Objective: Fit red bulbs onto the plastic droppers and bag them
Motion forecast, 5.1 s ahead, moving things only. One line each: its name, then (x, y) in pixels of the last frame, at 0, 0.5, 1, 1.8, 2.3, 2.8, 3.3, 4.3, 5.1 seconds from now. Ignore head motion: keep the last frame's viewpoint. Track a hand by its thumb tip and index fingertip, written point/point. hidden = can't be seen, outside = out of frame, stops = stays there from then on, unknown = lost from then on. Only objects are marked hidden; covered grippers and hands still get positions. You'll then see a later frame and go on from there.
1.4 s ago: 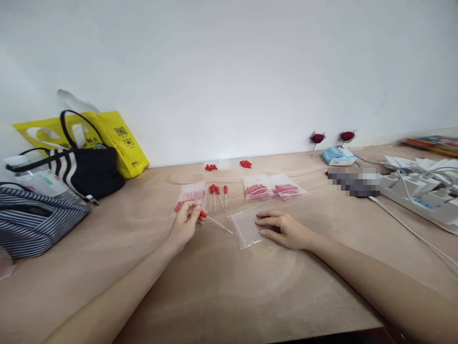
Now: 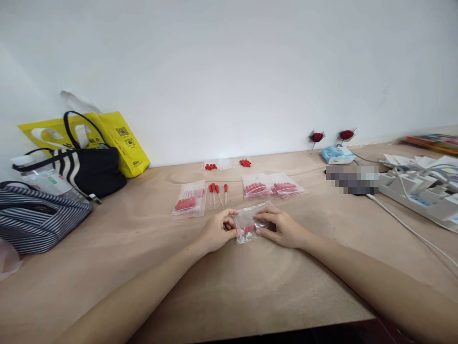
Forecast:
plastic dropper with red bulb: (226, 195) (226, 196) (214, 205) (229, 216) (245, 220) (253, 223) stops
left hand: (240, 231)/(239, 216) (231, 182)/(228, 179) (210, 180)/(211, 179) (220, 215)/(215, 210) (235, 220)/(235, 219) (238, 217)/(241, 216) (230, 216)/(231, 215) (219, 184)/(216, 188) (204, 182)/(203, 183)
right hand: (258, 232)/(252, 221) (261, 230)/(256, 221) (263, 235)/(258, 220) (264, 235)/(258, 219) (265, 234)/(261, 209) (266, 234)/(260, 215) (263, 236)/(258, 217) stops

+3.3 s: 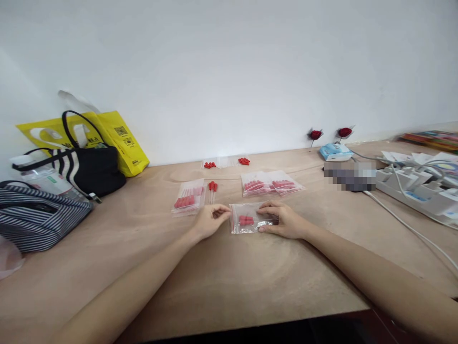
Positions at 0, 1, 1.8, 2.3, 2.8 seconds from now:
plastic dropper with red bulb: (215, 193) (215, 195) (211, 196) (224, 208) (245, 218)
left hand: (228, 213)/(230, 212) (218, 182)/(215, 186) (202, 180)/(202, 181) (213, 202)/(211, 202) (231, 217)/(233, 206)

